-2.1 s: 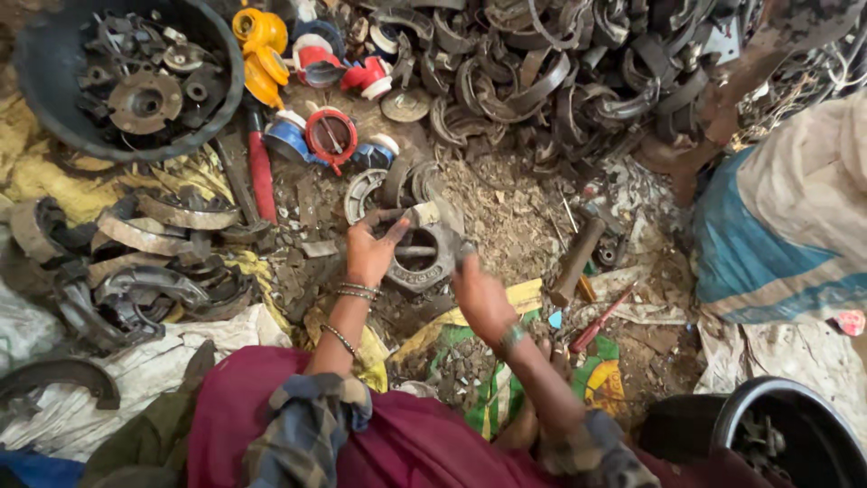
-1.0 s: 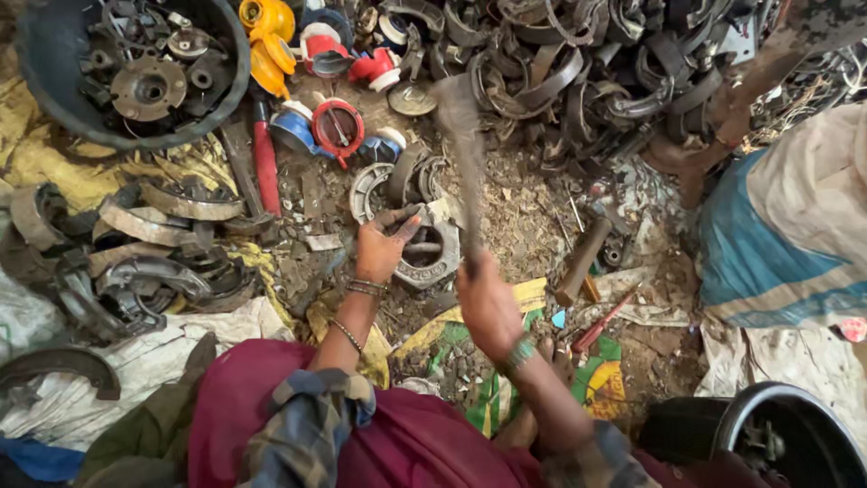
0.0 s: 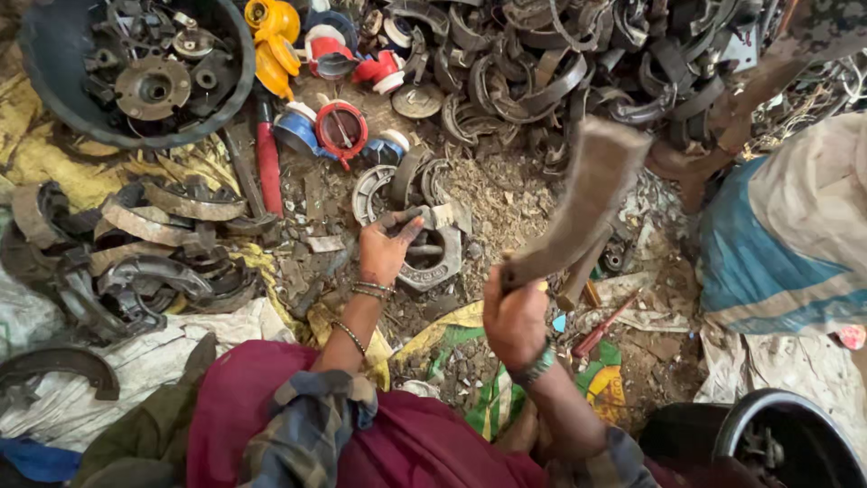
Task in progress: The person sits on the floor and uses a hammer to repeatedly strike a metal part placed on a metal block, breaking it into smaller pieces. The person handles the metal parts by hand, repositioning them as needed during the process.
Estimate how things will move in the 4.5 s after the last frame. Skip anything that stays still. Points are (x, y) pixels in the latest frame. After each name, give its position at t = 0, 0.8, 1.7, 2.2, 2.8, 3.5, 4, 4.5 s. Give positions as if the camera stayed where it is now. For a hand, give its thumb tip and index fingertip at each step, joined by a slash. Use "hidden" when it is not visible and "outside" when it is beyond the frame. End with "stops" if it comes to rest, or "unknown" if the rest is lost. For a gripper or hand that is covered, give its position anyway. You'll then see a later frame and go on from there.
curved machete blade: (576, 217) (466, 202) (485, 197) (581, 238) (517, 220) (470, 218) (462, 233) (540, 221)
left hand: (420, 221)/(421, 212) (421, 219)/(415, 210) (415, 221)/(413, 220) (412, 220)/(408, 218) (415, 218)/(413, 217) (408, 213)/(406, 214) (398, 213)/(397, 212) (395, 215)/(395, 214)
right hand: (493, 269)/(501, 266) (463, 268)/(482, 259) (474, 279)/(488, 279) (494, 273)/(499, 270) (489, 264)/(503, 267) (471, 269)/(483, 262) (457, 282)/(470, 281) (482, 273)/(497, 272)

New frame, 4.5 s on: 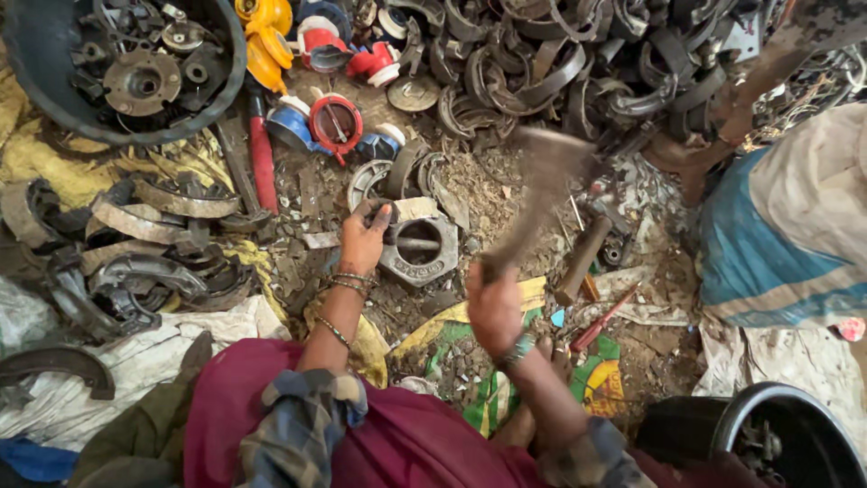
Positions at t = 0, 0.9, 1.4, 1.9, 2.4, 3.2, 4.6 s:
curved machete blade: (532, 214) (483, 164) (450, 198) (443, 224) (440, 216) (490, 178) (553, 212)
right hand: (476, 267)/(491, 266) (471, 263)/(484, 261) (448, 271)/(466, 269) (448, 280)/(464, 262) (456, 283)/(472, 273) (478, 263)/(488, 265) (481, 262)/(493, 262)

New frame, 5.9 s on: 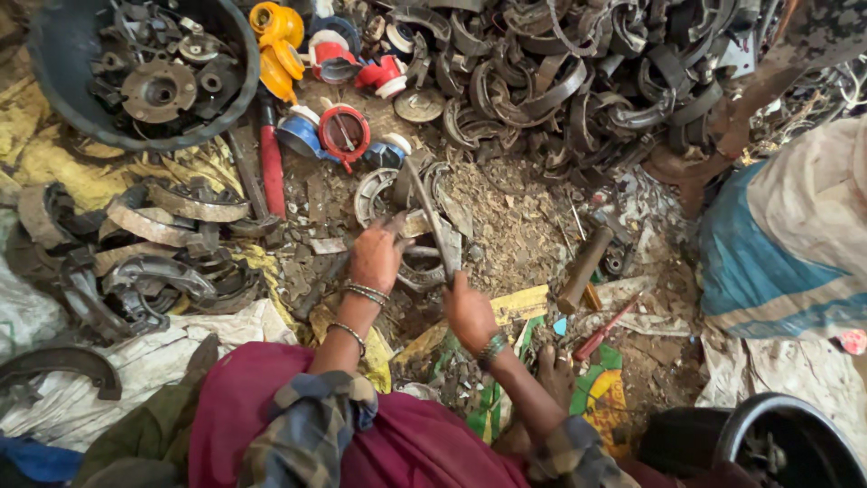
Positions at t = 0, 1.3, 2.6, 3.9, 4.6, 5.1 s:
curved machete blade: (435, 228) (493, 186) (661, 215) (485, 212) (468, 211) (454, 222)
left hand: (412, 242)/(404, 214) (412, 239)/(400, 242) (411, 245)/(403, 238) (413, 244)/(409, 236) (403, 232)/(409, 222) (401, 238)/(400, 241)
right hand: (446, 287)/(457, 282) (485, 268)/(498, 266) (524, 256)/(523, 253) (478, 275)/(490, 274) (462, 261)/(479, 260) (463, 277)/(476, 274)

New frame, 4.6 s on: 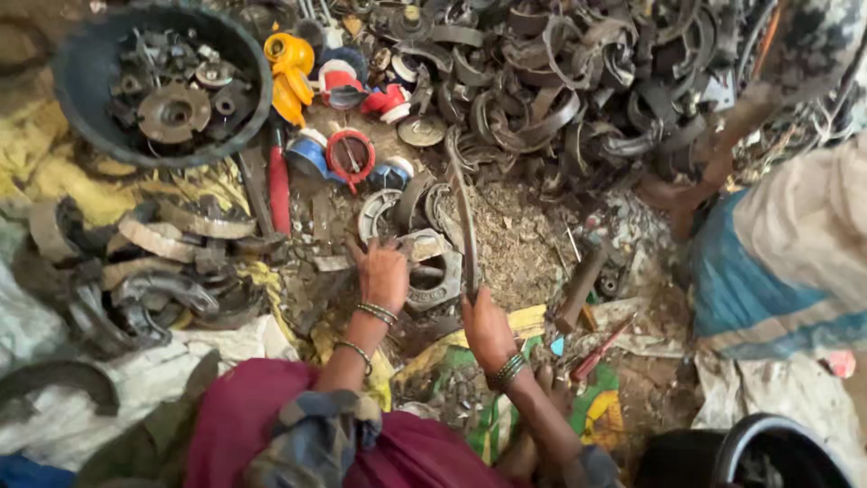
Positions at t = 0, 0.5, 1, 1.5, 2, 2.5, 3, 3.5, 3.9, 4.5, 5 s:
curved machete blade: (467, 230) (454, 241) (464, 242) (530, 239) (545, 205) (505, 203) (479, 227) (469, 237) (462, 248) (467, 254) (495, 260)
left hand: (405, 251)/(411, 241) (402, 256)/(401, 260) (406, 255)/(412, 241) (408, 255)/(410, 240) (407, 249)/(409, 227) (409, 255)/(405, 235) (401, 249)/(407, 229) (405, 255)/(411, 240) stops
right hand: (462, 279)/(478, 278) (463, 295)/(475, 292) (471, 295)/(480, 294) (487, 286)/(497, 285) (491, 273)/(501, 274) (479, 278)/(491, 274) (477, 287)/(491, 280) (470, 287)/(484, 284) (470, 295)/(483, 291) (465, 297)/(478, 292) (499, 288)/(514, 270)

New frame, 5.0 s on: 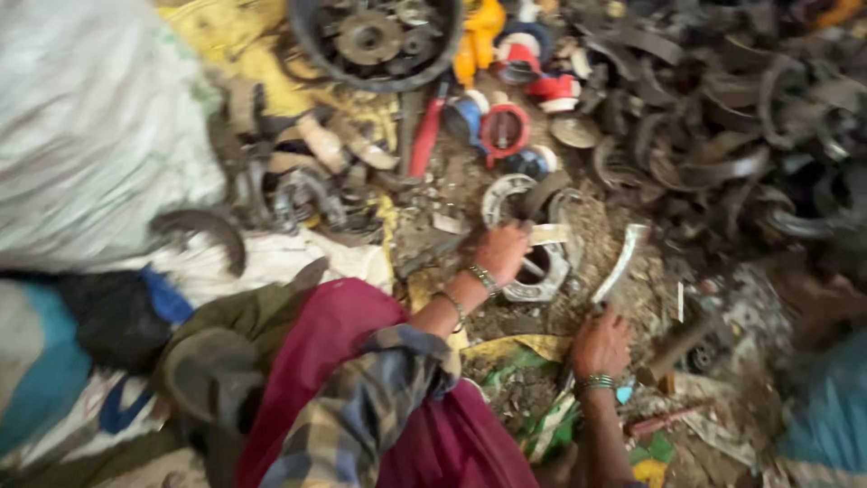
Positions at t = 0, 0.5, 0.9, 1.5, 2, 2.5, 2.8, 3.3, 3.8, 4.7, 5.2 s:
curved machete blade: (606, 289) (597, 296) (616, 298) (628, 303) stops
brake shoe with pale lining: (543, 235) (320, 135) hidden hidden hidden hidden hidden hidden hidden hidden hidden
dark curved brake shoe: (564, 206) (564, 206) (564, 206) (564, 206) (567, 217) (560, 253) (536, 251) (546, 258) (526, 243) (519, 244) (515, 243)
wooden-handled hammer: (688, 339) (688, 339) (688, 339) (688, 339) (688, 339) (688, 339) (710, 329) (687, 355) (714, 369) (594, 273) (542, 282)
left hand: (523, 244)/(520, 236) (387, 144)/(357, 126) (483, 179)/(470, 163) (513, 217)/(507, 203) (507, 211)/(500, 198) (558, 261)/(558, 236) (537, 287)/(564, 272) (532, 279)/(541, 266) (509, 257)/(512, 251) (498, 256)/(497, 254) (495, 252)/(495, 252)
right hand: (586, 320)/(608, 310) (571, 322)/(597, 303) (579, 326)/(604, 312) (605, 284)/(624, 268) (550, 230)/(566, 230) (577, 267)/(568, 259) (673, 325)/(691, 316) (689, 353)/(673, 351) (723, 365)/(713, 360) (567, 322)/(584, 302) (529, 325)/(555, 303)

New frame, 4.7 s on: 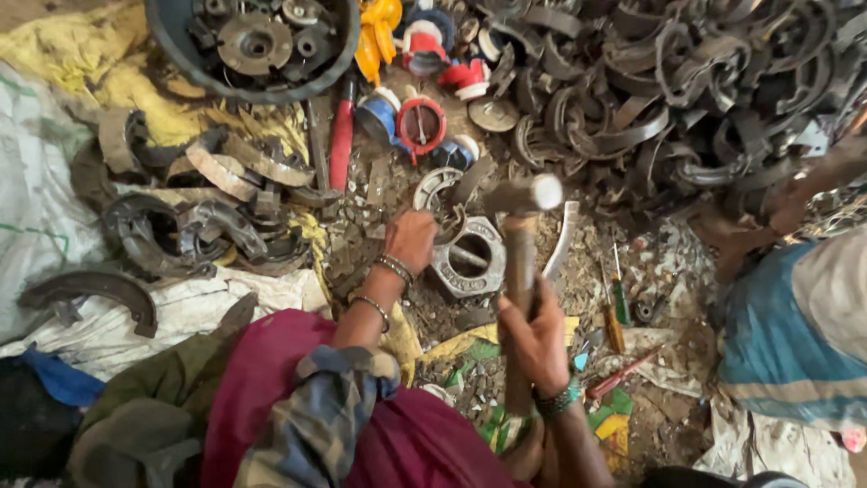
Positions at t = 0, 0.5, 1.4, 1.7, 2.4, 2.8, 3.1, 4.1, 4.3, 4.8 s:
wooden-handled hammer: (522, 251) (475, 265) (620, 249) (578, 262) (567, 269) (622, 271) (523, 264) (562, 247) (645, 253) (617, 246)
right hand: (504, 303)/(519, 278) (470, 310)/(492, 282) (570, 289)/(595, 274) (526, 296)/(525, 300) (528, 292)/(548, 278) (571, 293)/(590, 282) (497, 285)/(512, 278) (530, 279)/(542, 272) (566, 271)/(585, 263) (567, 267)/(584, 258)

